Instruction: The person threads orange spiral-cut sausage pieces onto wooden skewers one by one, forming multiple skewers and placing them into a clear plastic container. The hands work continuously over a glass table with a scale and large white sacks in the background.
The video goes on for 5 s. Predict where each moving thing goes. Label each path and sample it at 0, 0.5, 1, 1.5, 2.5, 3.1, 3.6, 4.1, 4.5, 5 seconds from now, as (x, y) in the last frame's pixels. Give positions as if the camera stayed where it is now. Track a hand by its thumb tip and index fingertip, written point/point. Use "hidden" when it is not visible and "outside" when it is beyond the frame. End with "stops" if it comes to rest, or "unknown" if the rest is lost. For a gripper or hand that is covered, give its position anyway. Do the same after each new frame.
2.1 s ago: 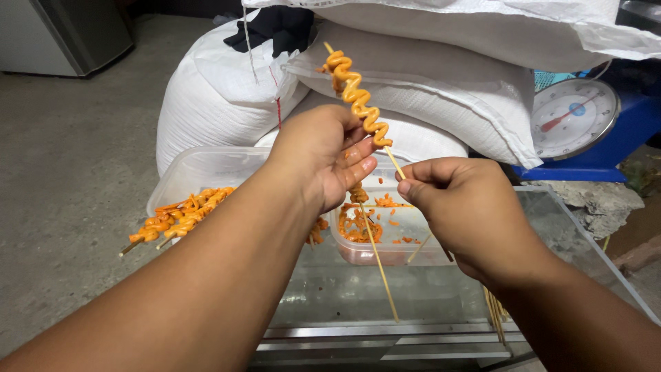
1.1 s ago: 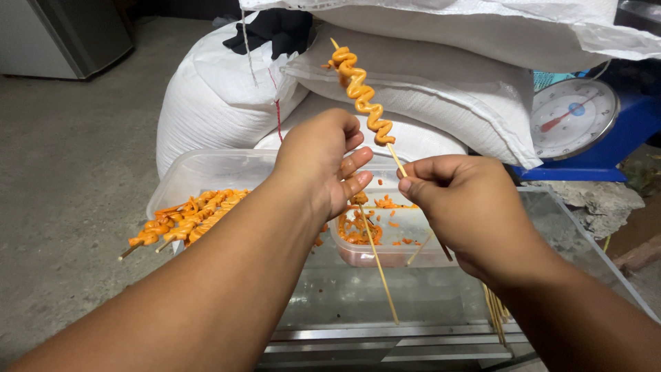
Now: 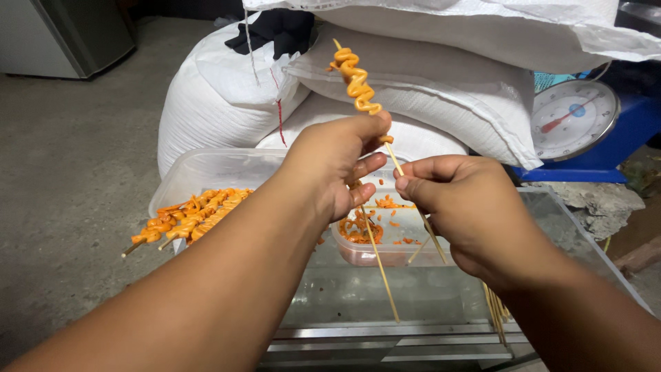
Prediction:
wooden skewer with orange zigzag meat: (368, 105) (357, 106) (376, 100) (375, 127) (239, 213) (239, 213) (239, 213) (239, 213) hidden hidden
wooden skewer with orange zigzag meat: hidden hidden hidden hidden (308, 210) (327, 195) (316, 159) (325, 154) (326, 153) (327, 147)
left hand: (383, 117)/(382, 126) (373, 119)/(376, 127) (373, 117)/(382, 129) (356, 121)/(358, 135) (293, 143)/(290, 144) (275, 136)/(273, 142) (253, 77)/(263, 87) (273, 76)/(281, 76) (284, 89)/(290, 93) (288, 84)/(292, 84)
right hand: (399, 181)/(395, 180) (397, 185)/(393, 184) (404, 180)/(397, 184) (414, 188)/(400, 192) (315, 220)/(339, 246) (362, 224)/(357, 240) (366, 237)/(371, 257) (371, 244)/(379, 267) (377, 239)/(377, 245) (385, 233)/(388, 233)

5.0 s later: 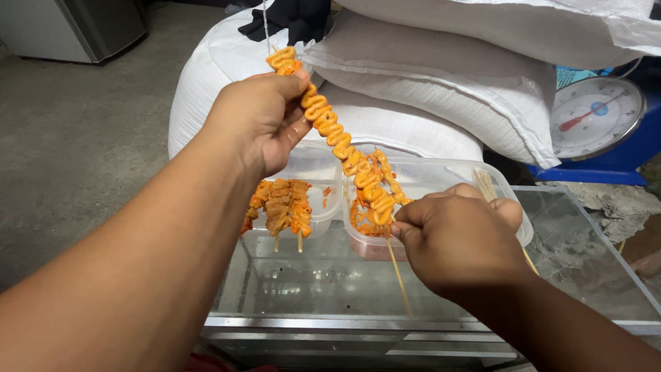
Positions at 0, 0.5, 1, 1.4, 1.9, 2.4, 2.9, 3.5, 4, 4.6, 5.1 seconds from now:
wooden skewer with orange zigzag meat: (339, 141) (337, 138) (334, 131) (334, 125) (336, 124) (338, 123) (338, 117) (337, 117) (340, 115) (337, 105) (343, 103)
left hand: (301, 75)/(305, 75) (309, 75)/(308, 78) (315, 79)/(314, 79) (326, 91)/(324, 88) (340, 106)/(332, 94) (346, 118)/(331, 95) (357, 129)/(304, 101) (363, 138)/(309, 111) (355, 148)/(358, 151) (367, 138)/(366, 133) (372, 146)/(363, 150)
right hand: (396, 230)/(399, 230) (394, 225)/(396, 229) (396, 224)/(398, 223) (395, 221)/(397, 219) (397, 211)/(399, 218) (394, 209)/(400, 210) (393, 205)/(395, 210) (391, 199)/(389, 200) (389, 194)/(397, 202) (390, 194)/(392, 195) (388, 188)/(394, 198)

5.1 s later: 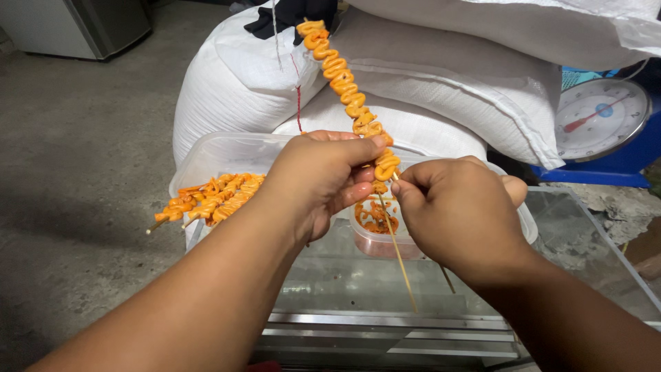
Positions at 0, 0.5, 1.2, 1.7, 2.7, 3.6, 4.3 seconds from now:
wooden skewer with orange zigzag meat: (352, 101) (354, 108) (344, 194) (324, 197) (328, 202) stops
wooden skewer with orange zigzag meat: (303, 208) (303, 208) (303, 208) (303, 208) (305, 193) (325, 168) (313, 120)
left hand: (378, 145)/(369, 149) (376, 153)/(371, 151) (289, 120)/(285, 126) (294, 127)/(289, 128) (300, 125)/(296, 127) (299, 138)/(308, 146) (311, 101)/(311, 106)
right hand: (393, 187)/(399, 197) (393, 191)/(400, 205) (365, 212)/(387, 222) (342, 219)/(366, 239) (310, 211)/(325, 222) (388, 216)/(385, 223) (374, 222)/(373, 227)

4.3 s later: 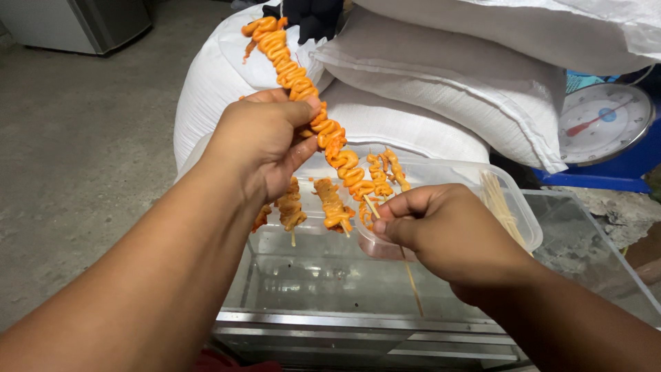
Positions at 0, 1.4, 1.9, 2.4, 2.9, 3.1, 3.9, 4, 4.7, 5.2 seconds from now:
wooden skewer with orange zigzag meat: (318, 119) (315, 117) (316, 119) (315, 117) (313, 108) (315, 107) (326, 83) (328, 79) (328, 75) (334, 102)
left hand: (315, 100)/(314, 104) (244, 17)/(256, 22) (260, 28)/(265, 42) (264, 28)/(270, 34) (279, 42)/(286, 49) (280, 36)/(292, 47) (334, 82)/(329, 79) (333, 74)/(332, 76) (356, 102)/(359, 107) (360, 132)/(350, 134)
right hand: (377, 222)/(376, 227) (397, 226)/(392, 227) (391, 226)/(387, 230) (392, 230)/(384, 232) (393, 214)/(388, 216) (394, 214)/(386, 213) (390, 192)/(384, 194) (389, 184)/(383, 187) (378, 167)/(371, 181) (373, 191)/(378, 202)

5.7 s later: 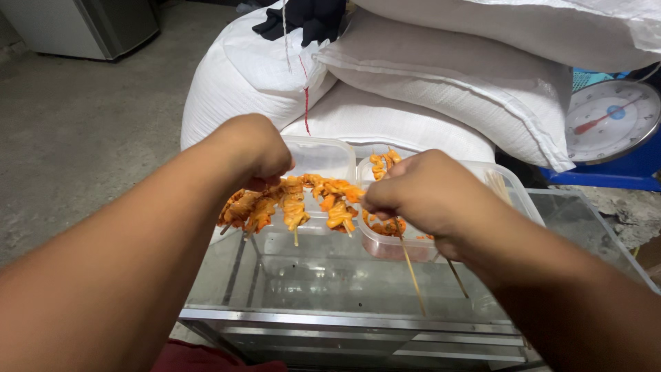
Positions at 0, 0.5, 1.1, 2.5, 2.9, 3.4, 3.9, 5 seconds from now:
wooden skewer with orange zigzag meat: (325, 187) (321, 192) (323, 202) stops
wooden skewer with orange zigzag meat: (293, 205) (293, 205) (293, 205) (301, 209) (302, 200) (277, 135) (298, 138) (297, 100)
left hand: (295, 166)/(281, 172) (295, 200)/(282, 200) (298, 204)/(289, 201) (305, 203)/(295, 206) (306, 195)/(300, 198) (282, 124)/(288, 135) (301, 128)/(267, 84) (252, 25)/(264, 38)
right hand: (370, 202)/(380, 212) (310, 220)/(347, 235) (343, 195)/(355, 213) (370, 190)/(371, 201) (366, 186)/(371, 201) (374, 181)/(375, 191) (351, 157)/(349, 185) (349, 190)/(351, 204)

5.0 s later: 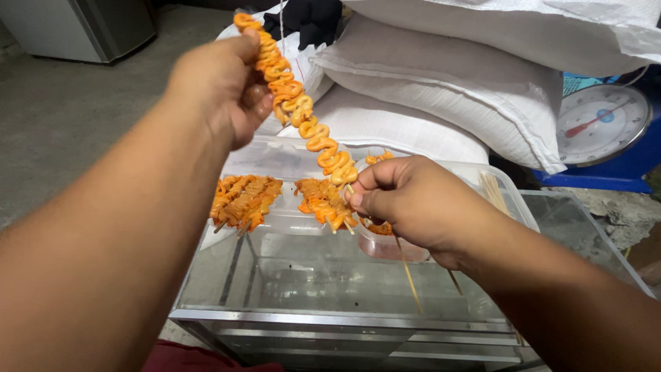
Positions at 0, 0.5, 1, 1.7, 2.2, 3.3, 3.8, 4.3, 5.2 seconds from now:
wooden skewer with orange zigzag meat: (296, 105) (303, 100) (295, 101) (297, 108) (297, 110) (310, 111) (312, 115) (326, 172) (296, 206)
left hand: (253, 30)/(264, 43) (272, 18)/(267, 20) outside/(234, 3) (250, 28)/(257, 28) (246, 23)/(255, 27) (296, 80)/(300, 81) (308, 97)/(312, 101) (283, 138)/(270, 142) (280, 214)/(262, 207)
right hand: (347, 194)/(349, 207) (354, 202)/(358, 214) (369, 200)/(367, 211) (368, 202)/(367, 214) (369, 209)/(370, 218) (370, 198)/(368, 205) (369, 198)/(366, 204) (363, 179)/(366, 192) (356, 192)/(355, 203)

